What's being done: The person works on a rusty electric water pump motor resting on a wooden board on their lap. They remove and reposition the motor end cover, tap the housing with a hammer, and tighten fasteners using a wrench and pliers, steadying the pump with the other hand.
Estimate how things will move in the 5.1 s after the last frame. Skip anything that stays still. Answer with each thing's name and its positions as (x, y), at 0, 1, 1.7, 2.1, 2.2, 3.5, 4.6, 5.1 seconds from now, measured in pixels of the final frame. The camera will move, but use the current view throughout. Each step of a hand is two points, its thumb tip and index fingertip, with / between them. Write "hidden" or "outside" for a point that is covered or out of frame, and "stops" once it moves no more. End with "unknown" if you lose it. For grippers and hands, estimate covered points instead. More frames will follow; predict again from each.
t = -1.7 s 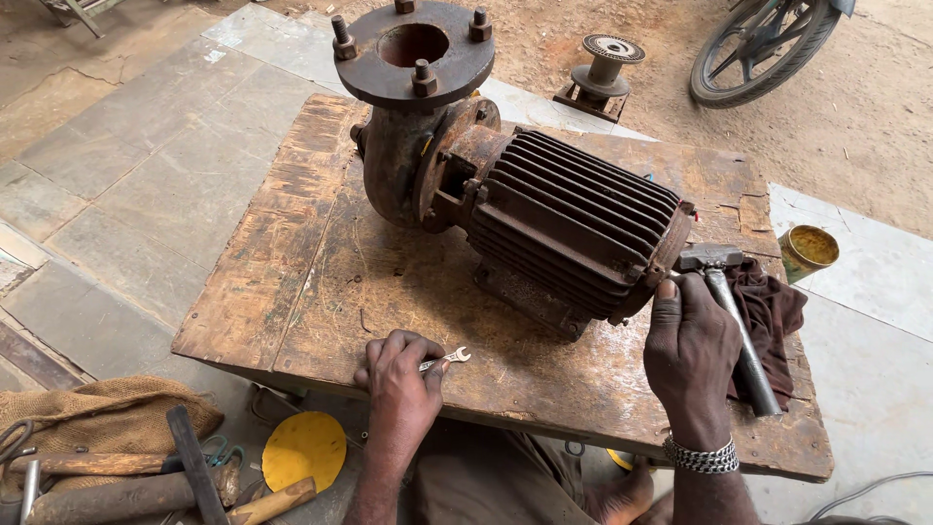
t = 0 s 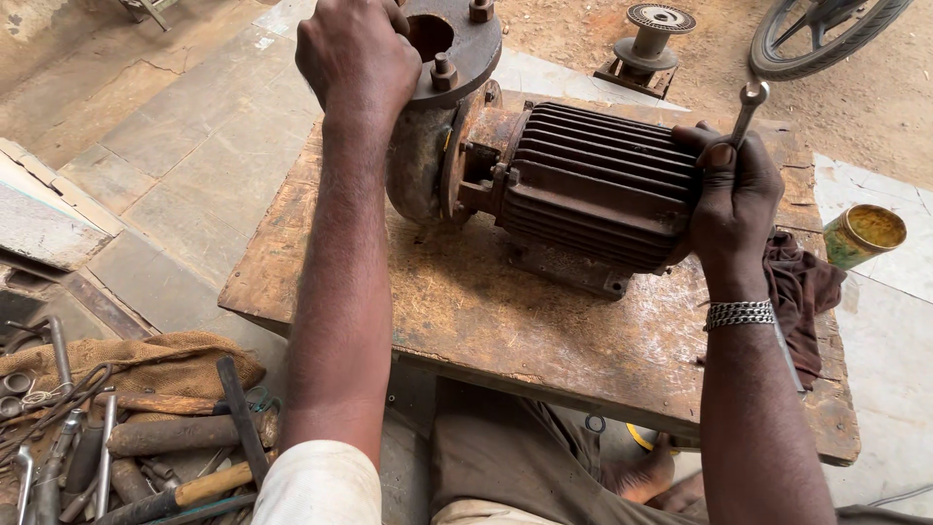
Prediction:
rusty electric water pump: (532, 168) (552, 169) (549, 165) (551, 164) (548, 165) (496, 169) (508, 169) (509, 170)
small open-ended steel wrench: (739, 128) hidden hidden hidden hidden (800, 269) (724, 252) (747, 166)
left hand: (391, 33)/(392, 20) (407, 40)/(401, 56) (399, 41)/(400, 22) (394, 41)/(397, 20) (396, 41)/(402, 23) (690, 216)/(702, 172) (703, 225)/(711, 195) (710, 221)/(730, 162)
right hand: (717, 139)/(700, 162) (776, 129)/(751, 146) (766, 132)/(724, 124) (777, 131)/(747, 147) (776, 130)/(744, 155) (794, 273)/(798, 264) (702, 265)/(718, 259) (758, 144)/(735, 175)

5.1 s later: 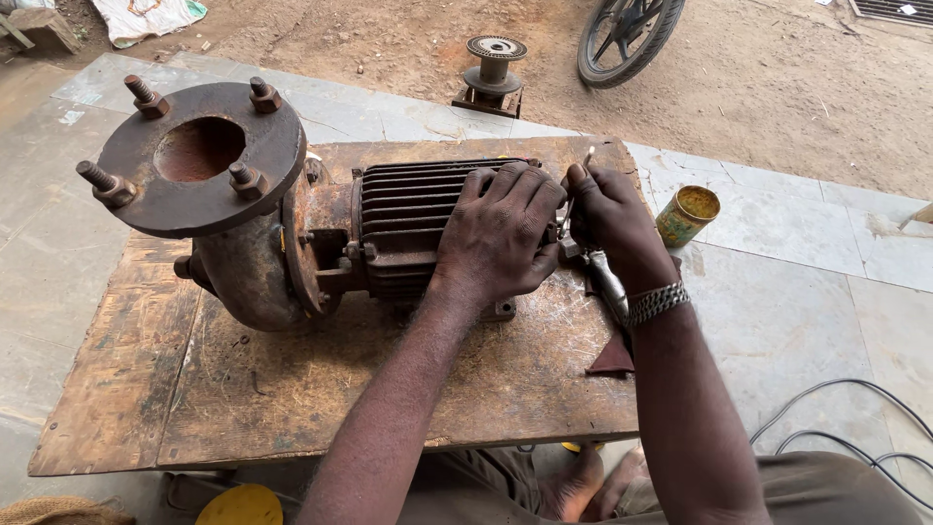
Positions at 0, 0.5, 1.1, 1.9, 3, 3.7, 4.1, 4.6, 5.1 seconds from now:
rusty electric water pump: (364, 230) (366, 230) (364, 231) (365, 231) (368, 232) (368, 233) (369, 233) (373, 232) (387, 226)
small open-ended steel wrench: (576, 190) (605, 260) (579, 189) (573, 271) (586, 206) (624, 233) (580, 269) (589, 257) (607, 162)
left hand: (556, 248)/(557, 194) (555, 247)/(553, 219) (556, 246)/(551, 188) (556, 250)/(556, 217) (557, 242)/(561, 204) (563, 248)/(555, 214) (553, 254)/(553, 222) (559, 251)/(559, 217) (557, 226)/(567, 187)
right hand: (578, 170)/(569, 199) (604, 260)/(607, 253) (571, 183)/(566, 201) (562, 278)/(567, 266) (587, 180)/(578, 199) (640, 229)/(634, 225) (577, 277)/(584, 272) (587, 256)/(587, 246) (604, 158)/(598, 181)

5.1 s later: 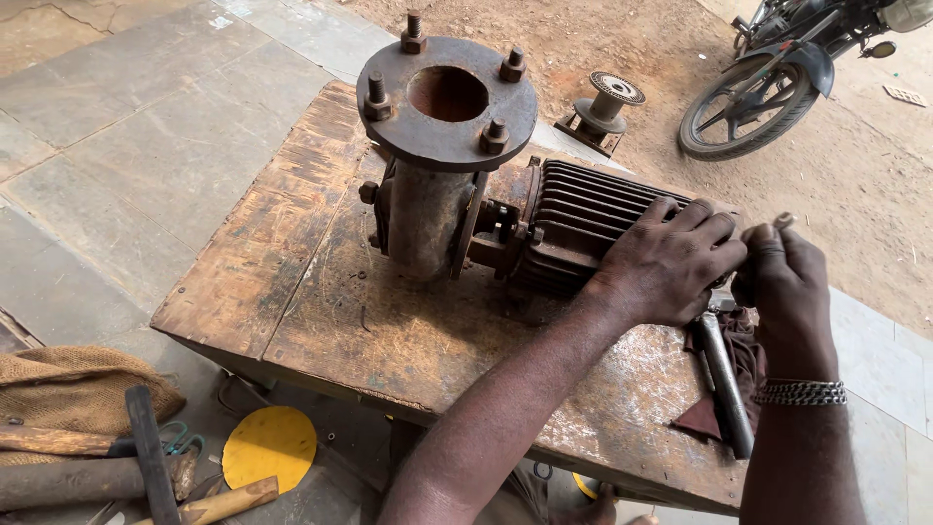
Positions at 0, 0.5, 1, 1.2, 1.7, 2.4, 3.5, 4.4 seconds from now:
rusty electric water pump: (532, 222) (526, 225) (524, 225) (523, 224) (521, 223) (569, 213) (617, 212) (575, 217)
small open-ended steel wrench: (765, 236) (750, 339) (722, 333) (752, 292) (783, 316) (751, 343) (797, 347) (768, 344)
left hand: (705, 279)/(734, 246) (697, 301)/(714, 273) (695, 307)/(715, 268) (695, 302)/(729, 237) (677, 308)/(704, 234) (680, 222)/(666, 201) (671, 224)/(668, 204) (682, 227)/(671, 201)
right hand: (765, 232)/(746, 251) (747, 339)/(746, 332) (712, 329)/(719, 321) (752, 276)/(737, 283) (799, 311)/(777, 306) (752, 348)/(736, 331) (807, 355)/(781, 335) (796, 366)/(741, 340)

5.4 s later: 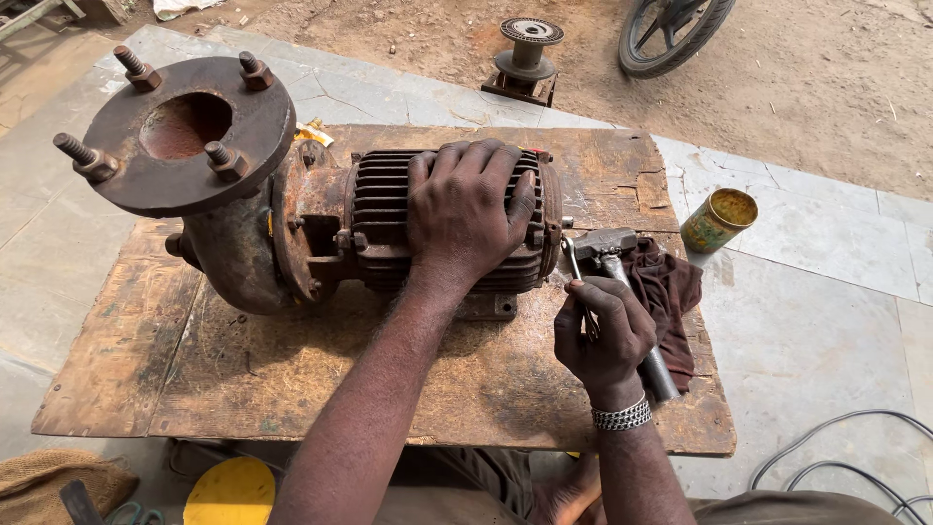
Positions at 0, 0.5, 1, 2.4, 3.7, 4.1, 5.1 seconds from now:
small open-ended steel wrench: (579, 280) (579, 271) (589, 264) (602, 258) (573, 281) (572, 276) (609, 239)
right hand: (571, 290)/(575, 285) (571, 279)/(572, 272) (568, 263)/(583, 254) (583, 251)/(588, 244) (560, 295)/(566, 282) (552, 288)/(565, 278) (663, 219)/(651, 215)

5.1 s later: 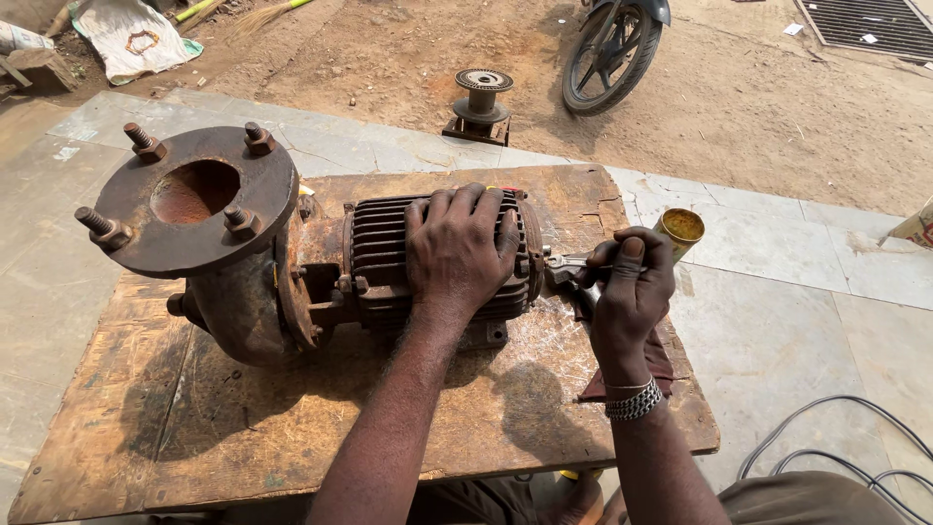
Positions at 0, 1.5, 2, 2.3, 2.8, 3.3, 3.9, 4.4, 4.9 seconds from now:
small open-ended steel wrench: (586, 262) (584, 260) (559, 285) (556, 282) (577, 250) (594, 293) (557, 297) (552, 239) (592, 303)
right hand: (630, 241)/(619, 239) (620, 201)/(597, 215) (545, 309)/(555, 303) (560, 297)/(551, 282) (616, 178)/(588, 213) (621, 311)/(602, 294) (528, 332)/(547, 324) (537, 157)/(532, 206) (633, 317)/(599, 294)

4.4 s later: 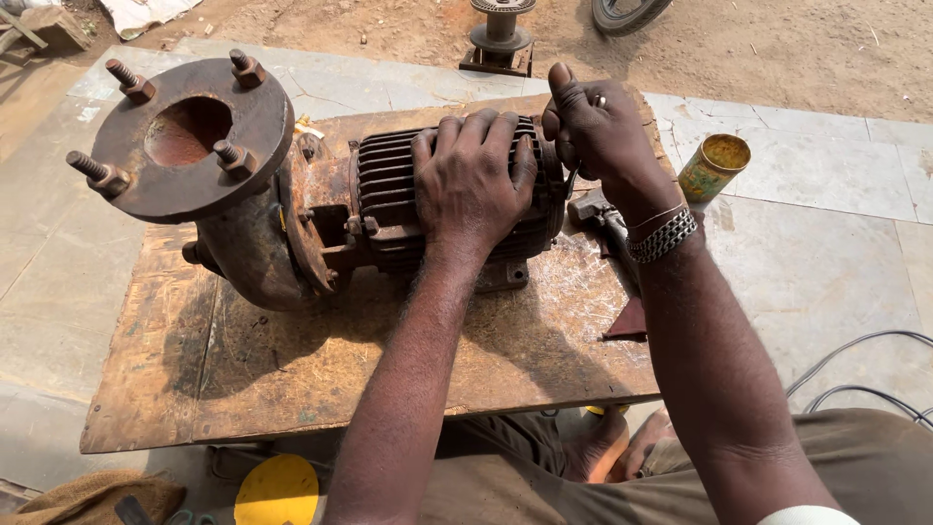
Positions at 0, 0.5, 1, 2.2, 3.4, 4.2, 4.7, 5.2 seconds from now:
small open-ended steel wrench: (576, 163) (620, 229) (574, 216) (576, 224) (606, 167) hidden hidden hidden
left hand: (529, 138)/(508, 116) (528, 139)/(507, 123) (529, 138)/(507, 122) (529, 138)/(509, 118) (523, 146)/(507, 129) (295, 369)/(306, 350) (275, 426)/(298, 380) (246, 437)/(263, 412)
right hand: (558, 67)/(554, 127) (666, 242)/(629, 221) (574, 255)/(566, 243) (549, 282)/(567, 260) (635, 69)/(611, 123) (656, 300)/(644, 321) (682, 308)/(660, 334) (734, 286)/(711, 319)

